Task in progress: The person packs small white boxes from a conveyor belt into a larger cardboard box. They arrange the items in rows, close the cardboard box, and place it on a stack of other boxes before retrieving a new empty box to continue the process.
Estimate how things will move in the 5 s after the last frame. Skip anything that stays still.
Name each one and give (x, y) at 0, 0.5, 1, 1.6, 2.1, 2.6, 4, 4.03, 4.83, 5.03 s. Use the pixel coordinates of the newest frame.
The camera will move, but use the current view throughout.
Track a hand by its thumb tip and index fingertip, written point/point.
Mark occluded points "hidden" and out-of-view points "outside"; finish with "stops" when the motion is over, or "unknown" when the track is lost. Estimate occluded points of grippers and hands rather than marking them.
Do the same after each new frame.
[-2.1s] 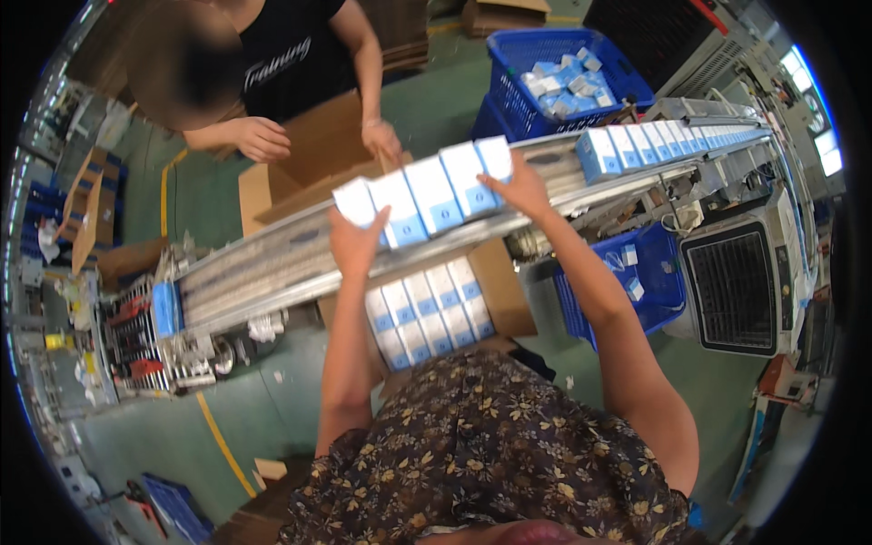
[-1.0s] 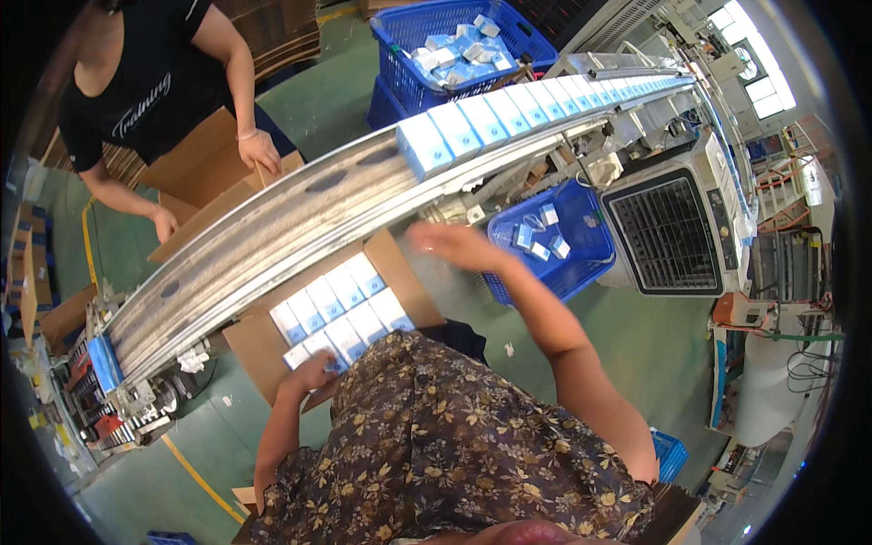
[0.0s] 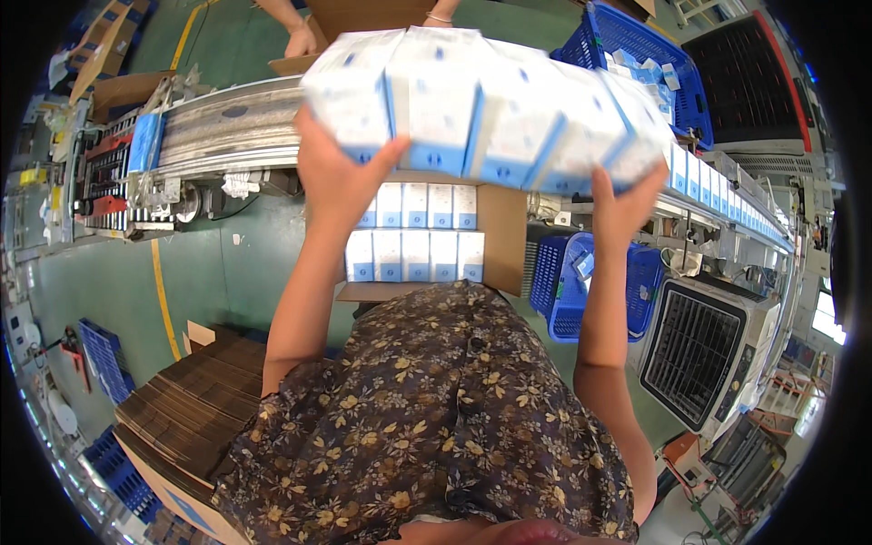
brown cardboard box: (420, 238) (420, 238) (403, 231) (412, 219) (387, 255) (268, 283) (109, 168) (109, 167) hidden hidden
row of small white and blue boxes: (484, 116) (415, 204) (414, 203) hidden hidden hidden hidden hidden hidden hidden
left hand: (408, 142)/(329, 108) (367, 207)/(353, 208) (289, 224)/(291, 212) (366, 223)/(355, 190) (293, 235)/(281, 239) (210, 302)/(222, 309) (115, 162)/(108, 153) (114, 162)/(108, 153) (159, 220)/(167, 215) (175, 222)/(180, 216)
right hand: (586, 162)/(640, 145) (452, 225)/(488, 202) (516, 249)/(533, 232) (446, 238)/(480, 215) (432, 225)/(439, 210) (310, 226)/(322, 235) (131, 181)/(141, 175) (130, 187)/(140, 181) (164, 287)/(177, 287) (196, 325)/(210, 328)

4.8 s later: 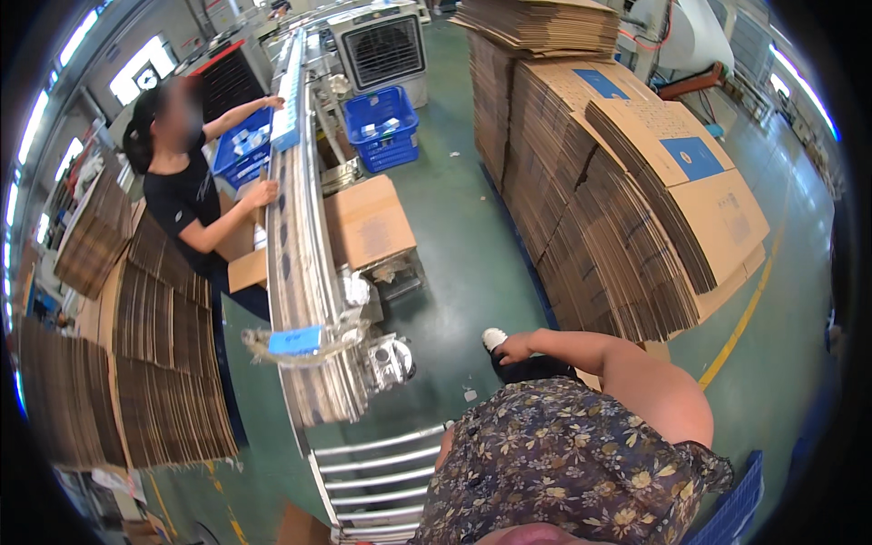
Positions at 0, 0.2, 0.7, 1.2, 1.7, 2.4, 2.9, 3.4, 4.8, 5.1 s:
brown cardboard box: (538, 7) (538, 7) (538, 7) outside (375, 0) (350, 122) (337, 124) (332, 135) (362, 175) (351, 151)
left hand: (444, 435)/(439, 435) (440, 413)/(437, 417) (445, 309)/(444, 314) (415, 249)/(415, 257) (364, 114)/(338, 107) (370, 115)/(355, 121) (328, 151)/(305, 154) (330, 124)/(317, 123) (383, 224)/(380, 236) (354, 184)/(349, 201)
right hand: (500, 367)/(497, 358) (521, 310)/(522, 303) (509, 61)/(519, 44) outside (383, 13)/(375, 14) (320, 114)/(318, 114) (339, 98)/(319, 102) (347, 125)/(336, 139) (359, 138)/(360, 147) (383, 155)/(380, 162)

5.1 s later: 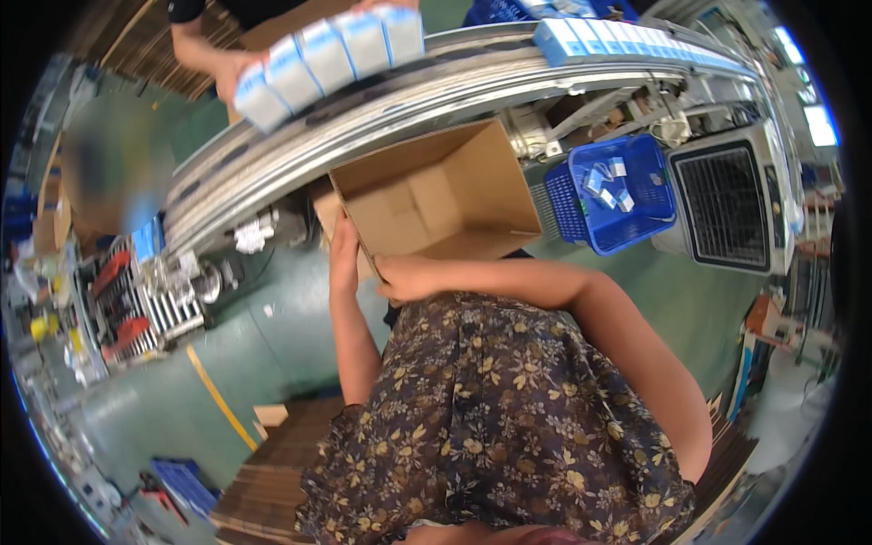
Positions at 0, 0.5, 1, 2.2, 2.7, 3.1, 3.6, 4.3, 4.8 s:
brown cardboard box: (433, 202) (418, 198) (415, 196) (405, 193) stops
left hand: (353, 226)/(342, 216) (322, 245)/(312, 242) (343, 237)/(331, 229) unknown
right hand: (377, 290)/(381, 275) (510, 183)/(509, 158) (504, 196)/(503, 167) (553, 232)/(537, 199) (553, 279)/(538, 245) (564, 294)/(559, 249) (560, 289)/(553, 251) (571, 280)/(552, 242) (565, 277)/(551, 238)

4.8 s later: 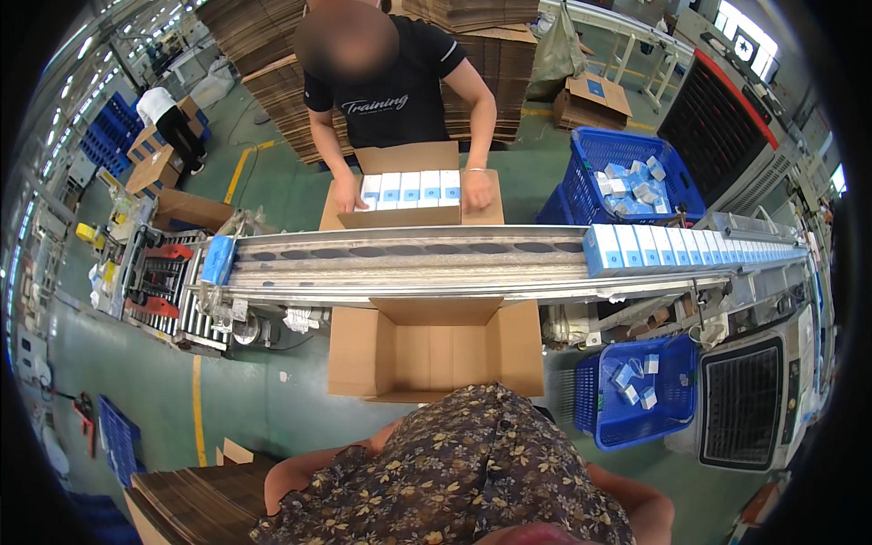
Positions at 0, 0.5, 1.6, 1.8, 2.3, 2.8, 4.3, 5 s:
row of small white and blue boxes: (640, 248) (640, 248) (640, 248) (579, 236) (504, 244) (416, 357) (446, 378) (446, 378)
row of small white and blue boxes: hidden hidden (668, 241) (668, 241) (668, 241) (668, 241) (472, 253) (429, 342)
left hand: (411, 453)/(416, 423) (408, 448)/(414, 423) (414, 300)/(419, 277) (459, 255)/(447, 234) (466, 252)/(429, 240) (383, 368)/(356, 331) (437, 254)/(399, 247) (401, 399)/(403, 372)
right hand: (539, 467)/(541, 432) (543, 462)/(543, 430) (613, 283)/(621, 267) (587, 257)/(606, 249) (538, 253)/(575, 235) (483, 375)/(503, 352) (516, 248)/(546, 230) (469, 393)/(474, 372)

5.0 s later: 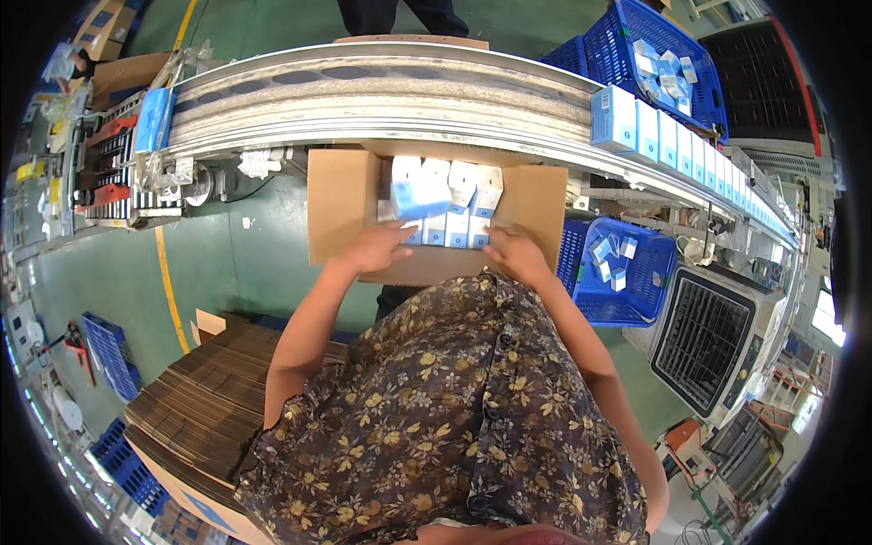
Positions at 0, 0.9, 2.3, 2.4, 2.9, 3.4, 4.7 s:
row of small white and blue boxes: (446, 185) (449, 197) (464, 178) (472, 179) stops
row of small white and blue boxes: (647, 132) (647, 132) (647, 132) (647, 132) (492, 100) (462, 159) (458, 231)
row of small white and blue boxes: hidden hidden (684, 131) (684, 131) (684, 131) (684, 131) (563, 96)
left hand: (408, 254)/(409, 220) (444, 178)/(419, 168) (415, 206)/(414, 189) (423, 198)/(429, 187) (467, 82)/(419, 60) (442, 173)/(365, 85) (505, 94)/(454, 78)
right hand: (486, 252)/(492, 227) (469, 197)/(477, 192) (496, 198)/(491, 188) (559, 172)/(558, 157) (559, 105)/(590, 101) (568, 196)/(605, 173) (579, 106)/(610, 108)

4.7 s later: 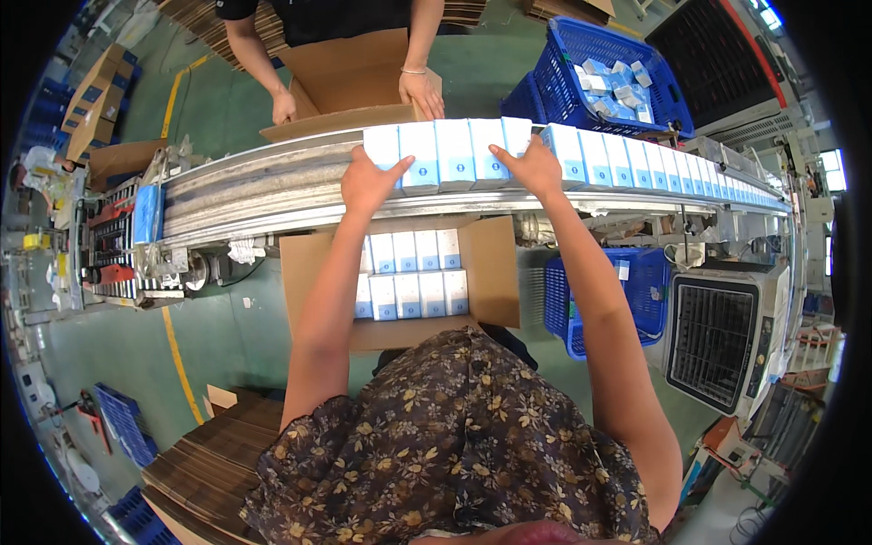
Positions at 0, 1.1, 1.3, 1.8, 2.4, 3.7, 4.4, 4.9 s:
row of small white and blue boxes: (450, 154) (401, 253) (404, 248) (415, 245) (415, 245) (415, 245) hidden hidden
row of small white and blue boxes: (610, 159) (610, 159) (610, 159) (494, 154) (391, 250) (404, 302) stops
row of small white and blue boxes: hidden hidden hidden (613, 163) (613, 163) (474, 153) (406, 255) (410, 253)
left hand: (411, 162)/(366, 158) (394, 288)/(383, 251) (391, 278)/(385, 249) (419, 163)/(390, 146) (323, 271)/(257, 224) (444, 163)/(398, 150) (360, 290)/(316, 266) (363, 258)/(344, 264)
right hand: (491, 152)/(532, 141) (419, 281)/(422, 255) (428, 269)/(427, 249) (540, 164)/(571, 149) (490, 260)/(544, 217) (531, 150)/(562, 142) (456, 276)/(492, 245) (425, 240)/(470, 222)

